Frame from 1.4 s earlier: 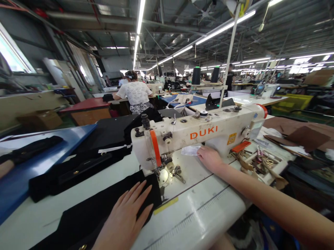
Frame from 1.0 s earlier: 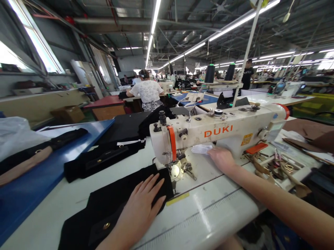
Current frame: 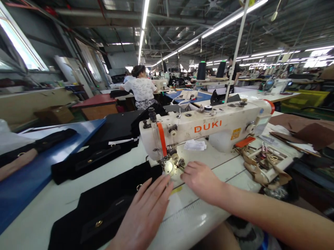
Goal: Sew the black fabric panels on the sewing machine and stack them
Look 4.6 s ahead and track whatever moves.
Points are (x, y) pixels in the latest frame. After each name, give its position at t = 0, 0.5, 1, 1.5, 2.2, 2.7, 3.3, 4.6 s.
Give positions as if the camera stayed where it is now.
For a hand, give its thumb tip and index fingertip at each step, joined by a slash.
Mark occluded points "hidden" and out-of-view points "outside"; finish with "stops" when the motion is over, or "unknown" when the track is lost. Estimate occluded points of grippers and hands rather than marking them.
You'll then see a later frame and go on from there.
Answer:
black fabric panel: (107, 203) (107, 203) (110, 204) (113, 200) (113, 200) (116, 196) (117, 195) (75, 240)
white label strip: (178, 158) (152, 177) hidden hidden (157, 176) hidden hidden (126, 208)
left hand: (162, 200)/(172, 183) (148, 180)/(153, 180) (154, 182)/(162, 182) (157, 180)/(164, 180) (157, 184)/(165, 179) (161, 182)/(166, 173) (161, 181)/(167, 173) outside/(104, 230)
right hand: (184, 178)/(186, 181) (166, 191)/(164, 191) (166, 197)/(162, 197) (167, 197)/(162, 196) (166, 180)/(166, 180) (168, 175)/(168, 177) (170, 176)/(169, 178) (170, 180)/(168, 184)

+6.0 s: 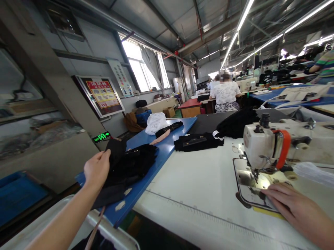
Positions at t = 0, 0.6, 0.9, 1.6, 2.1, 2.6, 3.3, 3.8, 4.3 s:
black fabric panel: hidden (191, 181) (198, 179) (210, 175) stops
white label strip: hidden hidden hidden hidden (319, 165) (330, 166) (252, 175) (244, 173) (245, 173)
right hand: (269, 197)/(260, 193) (270, 191)/(261, 193) (267, 190)/(259, 191) (280, 198)/(277, 202) outside outside (265, 197)/(259, 195) (266, 205)/(258, 202) (265, 199)/(260, 197)

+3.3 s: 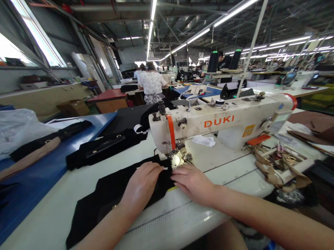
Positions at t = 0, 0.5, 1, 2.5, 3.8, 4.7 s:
black fabric panel: (120, 192) (123, 190) (123, 190) (127, 184) (89, 158) (101, 149)
white label strip: (163, 168) (157, 170) (157, 170) (157, 167) hidden (122, 134)
left hand: (158, 172)/(164, 170) (164, 173)/(169, 175) (165, 172)/(171, 173) (169, 174)/(173, 166) (62, 180)/(77, 164) outside
right hand: (174, 183)/(171, 183) (175, 190)/(171, 189) (175, 184)/(172, 184) (175, 170)/(175, 171) (177, 173)/(174, 177) (177, 179)/(172, 178)

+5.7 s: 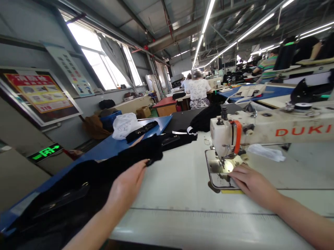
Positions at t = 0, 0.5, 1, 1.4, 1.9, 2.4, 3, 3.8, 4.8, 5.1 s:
black fabric panel: (123, 163) (186, 176) (190, 172) stops
white label strip: hidden hidden hidden (266, 147) (267, 147) (267, 146) (271, 148) (268, 148) (213, 168) (213, 168)
left hand: (144, 171)/(146, 163) (199, 191)/(208, 190) (210, 193)/(213, 184) (209, 196)/(213, 187) (208, 197)/(212, 187) (208, 197)/(212, 187) (218, 206)/(219, 191) (224, 203)/(225, 188) (218, 172)/(223, 177) (218, 173)/(222, 177)
right hand: (234, 177)/(227, 179) (232, 174)/(229, 177) (276, 155)/(272, 156) (278, 155)/(278, 159) (281, 156)/(277, 157) (279, 149)/(278, 152) (288, 154)/(279, 153) (279, 155)/(275, 157) (232, 191)/(227, 190) (233, 190)/(227, 189)

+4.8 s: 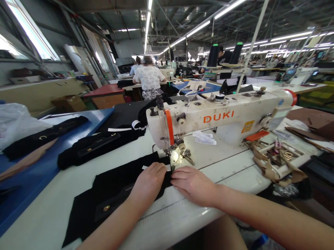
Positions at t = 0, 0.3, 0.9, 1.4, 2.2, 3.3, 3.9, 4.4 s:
black fabric panel: (117, 191) (118, 190) (118, 189) (122, 183) (121, 189) (124, 181) (125, 178) (124, 175)
white label strip: (157, 167) (157, 168) (157, 167) (158, 162) (159, 171) (158, 163) (158, 161) (158, 157)
left hand: (162, 171)/(167, 174) (162, 172)/(167, 174) (163, 173)/(169, 172) (166, 174)/(170, 163) (167, 185)/(172, 172) (167, 175)/(171, 163) (167, 172)/(171, 161) (166, 168)/(170, 158)
right hand: (174, 187)/(170, 187) (175, 186)/(170, 186) (173, 172)/(171, 171) (173, 165)/(172, 167) stops

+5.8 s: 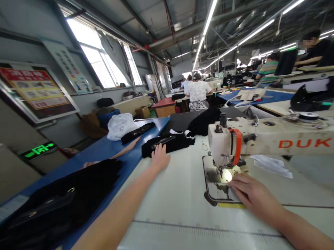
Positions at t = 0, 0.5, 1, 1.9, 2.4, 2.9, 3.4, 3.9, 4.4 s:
black fabric panel: (60, 198) (43, 209) (54, 199) (181, 180) (178, 186) (178, 186) (179, 185) (181, 184) (184, 180)
white label strip: hidden hidden hidden (268, 156) (238, 165) (205, 175) (205, 176) (206, 177) (208, 176)
left hand: (172, 158)/(171, 152) (82, 197)/(82, 197) (73, 177)/(77, 175) (221, 193)/(216, 185) (219, 204)/(226, 189) (210, 179)/(214, 181) (212, 181)/(217, 185) (214, 183)/(219, 184) (219, 193)/(219, 180)
right hand: (233, 186)/(227, 189) (231, 191)/(225, 190) (232, 189)/(225, 189) (284, 167)/(282, 172) (232, 194)/(236, 201) (223, 203)/(217, 199) (224, 205)/(218, 201) (225, 193)/(222, 193) (224, 184)/(224, 185)

